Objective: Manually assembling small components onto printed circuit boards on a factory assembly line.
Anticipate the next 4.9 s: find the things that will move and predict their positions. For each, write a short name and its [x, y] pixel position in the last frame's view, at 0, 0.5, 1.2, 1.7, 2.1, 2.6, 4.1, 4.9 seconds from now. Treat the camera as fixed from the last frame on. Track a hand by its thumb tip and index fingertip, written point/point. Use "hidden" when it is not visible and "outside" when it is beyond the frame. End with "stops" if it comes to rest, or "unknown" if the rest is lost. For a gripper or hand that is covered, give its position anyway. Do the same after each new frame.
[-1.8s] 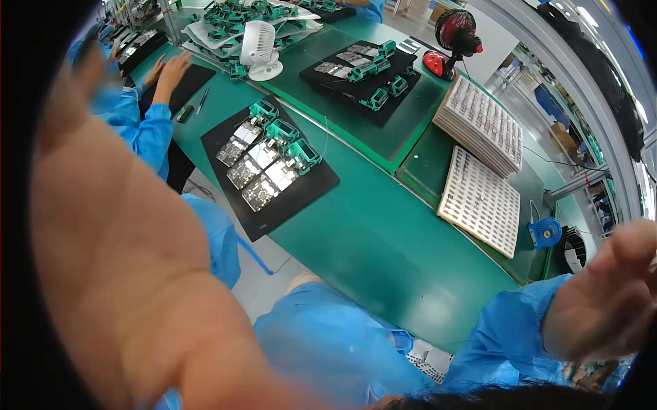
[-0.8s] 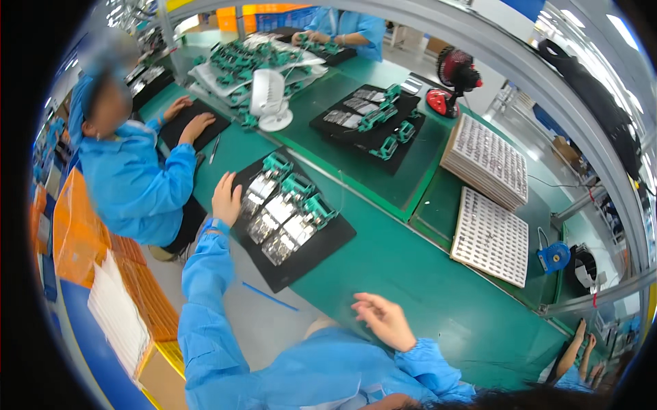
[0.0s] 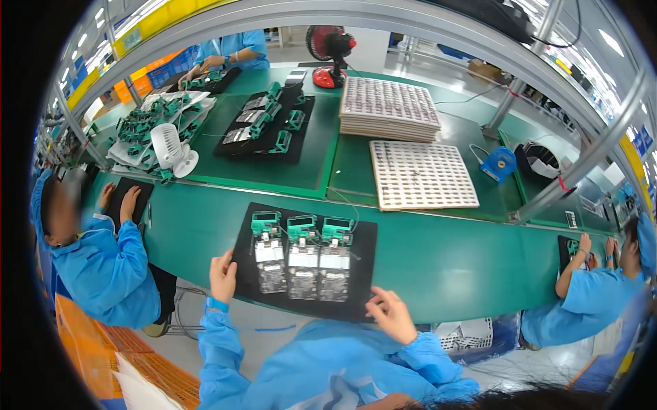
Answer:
black foam mat carrying three circuit boards: [305, 261] [370, 264] stops
small metal frame component: hidden hidden hidden hidden hidden [395, 166] [396, 257] [399, 262]
left hand: [234, 265]/[231, 250] [304, 259]/[300, 239] [344, 255]/[352, 228] [368, 255]/[377, 230] [378, 266]/[386, 232] [391, 234]/[389, 224] [394, 250]/[395, 247] [389, 263]/[395, 249]
right hand: [369, 307]/[372, 289] [440, 292]/[441, 284] [409, 256]/[407, 233] [415, 206]/[415, 202] [388, 176]/[392, 175] [397, 171]/[397, 172] [399, 266]/[398, 265] [401, 271]/[397, 271]

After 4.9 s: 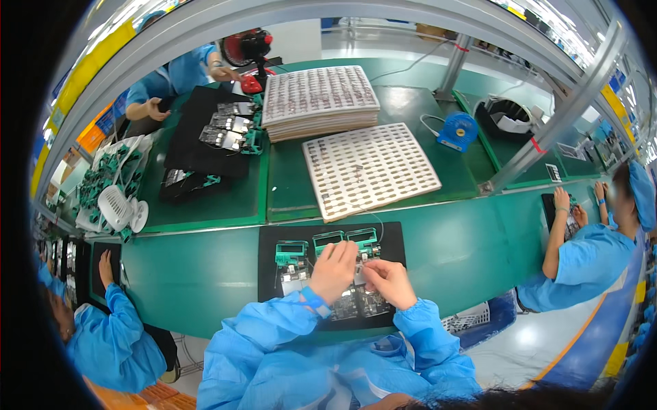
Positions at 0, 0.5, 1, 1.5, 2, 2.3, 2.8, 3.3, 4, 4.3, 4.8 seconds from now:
left hand: [349, 265]/[353, 249] [328, 276]/[338, 260] [322, 266]/[324, 260] [325, 254]/[323, 253] [322, 263]/[327, 252] [307, 268]/[325, 249] [283, 262]/[284, 255] [284, 263]/[286, 257] [278, 267]/[289, 257] stops
right hand: [367, 270]/[363, 269] [357, 278]/[356, 275] [337, 271]/[339, 269] [338, 265]/[339, 261] [341, 264]/[341, 261] [336, 265]/[336, 262] [301, 271]/[301, 268] [296, 274]/[298, 271] [361, 257]/[361, 253] stops

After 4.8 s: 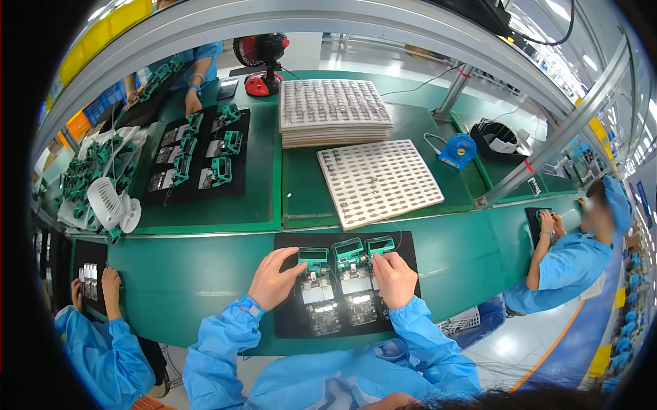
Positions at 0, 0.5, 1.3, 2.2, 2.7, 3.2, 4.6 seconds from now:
black foam mat carrying three circuit boards: [347, 284] [347, 284] [347, 284] [347, 284] [347, 284] [343, 278] [479, 249]
left hand: [291, 277]/[304, 265] [291, 277]/[303, 266] [291, 271]/[298, 265] [299, 274]/[299, 272] [340, 313]/[344, 308] [265, 279]/[263, 267] [167, 212]/[169, 211]
right hand: [376, 263]/[377, 257] [375, 264]/[374, 259] [388, 249]/[391, 254] [362, 258]/[365, 259] [353, 311]/[355, 306] [454, 324]/[462, 316] [418, 252]/[423, 259]

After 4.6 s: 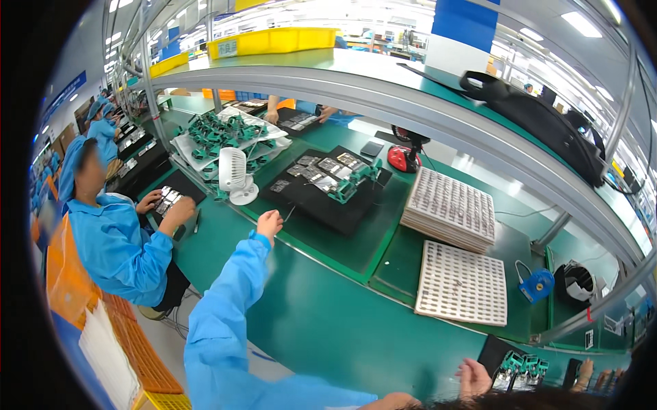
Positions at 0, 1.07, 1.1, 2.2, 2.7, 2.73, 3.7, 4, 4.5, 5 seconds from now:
black foam mat carrying three circuit boards: [331, 191] [333, 190] [333, 190] [359, 216] [362, 298] [364, 305] [397, 354] stops
left hand: [279, 211]/[279, 210] [282, 199]/[279, 202] [282, 201]/[278, 203] [319, 211]/[321, 208] [271, 241]/[303, 247] [271, 250]/[303, 256] [376, 323]/[394, 308] [378, 321]/[390, 311] [380, 334]/[395, 314] [401, 312]/[411, 298]
right hand: [460, 360]/[460, 368] [344, 220]/[352, 219] [342, 220]/[351, 219] [373, 252]/[380, 248] [411, 339]/[414, 324] [415, 348]/[418, 332] [438, 335]/[441, 327] [404, 343]/[404, 325] [424, 348]/[433, 335] [447, 294]/[448, 291]

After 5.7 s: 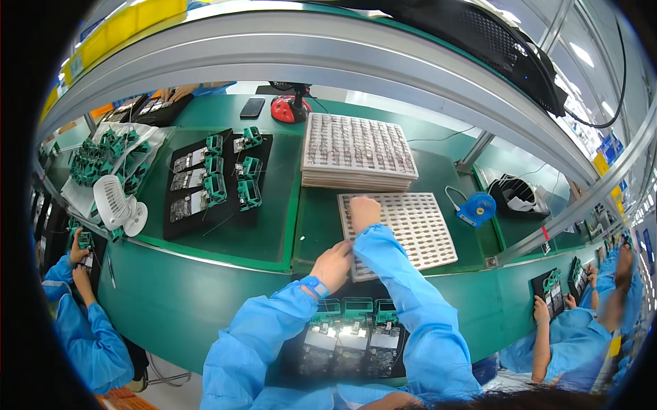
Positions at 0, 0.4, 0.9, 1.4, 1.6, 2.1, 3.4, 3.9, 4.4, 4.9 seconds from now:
small metal frame components: [354, 200] [371, 212] [382, 315] [381, 322] [382, 318] [379, 322] [388, 326] [352, 323] [351, 320] hidden
left hand: [342, 266]/[354, 252] [345, 255]/[354, 241] [374, 313]/[380, 308] [374, 317]/[380, 313] [375, 310]/[379, 307] [375, 318]/[379, 315] [356, 324]/[381, 309] [345, 322]/[348, 315] [342, 321]/[348, 314] [338, 324]/[351, 302]
right hand: [355, 211]/[358, 207] [376, 220]/[374, 221] [388, 319]/[385, 319] [384, 333]/[385, 329] [389, 325]/[392, 322] [382, 331]/[380, 329] [391, 334]/[389, 328] [357, 332]/[358, 327] [356, 327]/[360, 325] [351, 259]/[357, 257]

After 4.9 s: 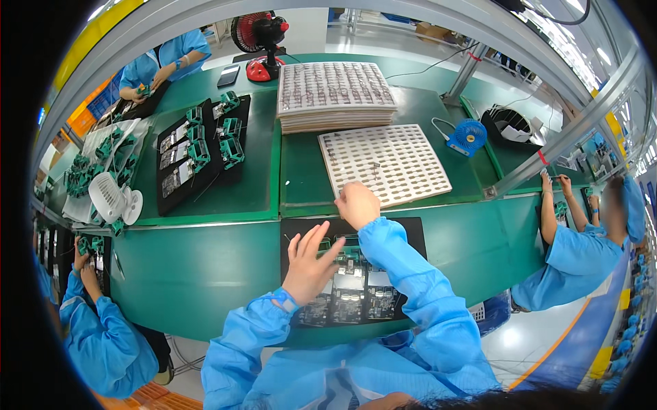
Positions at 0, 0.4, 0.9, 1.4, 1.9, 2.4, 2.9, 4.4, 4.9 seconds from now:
black foam mat carrying three circuit boards: [353, 272] [353, 272] [353, 272] [353, 272] [353, 272] [353, 272] [353, 272] [396, 271] [484, 251]
small metal frame component: [338, 199] [317, 225] [311, 265] [315, 265] hidden hidden hidden hidden hidden
left hand: [333, 267]/[341, 242] [310, 242]/[313, 223] [306, 262]/[307, 257] [305, 265]/[309, 260] [297, 269]/[308, 256] [297, 267]/[308, 256] [296, 264]/[305, 257] [318, 275]/[319, 260] [437, 269]/[439, 254]
right hand: [338, 199]/[345, 197] [319, 237]/[325, 236] [314, 271]/[318, 268] [325, 269]/[326, 265] [380, 255]/[381, 257] [381, 248]/[385, 253] [340, 259]/[344, 262] [460, 323]/[464, 318] [491, 286]/[497, 279]

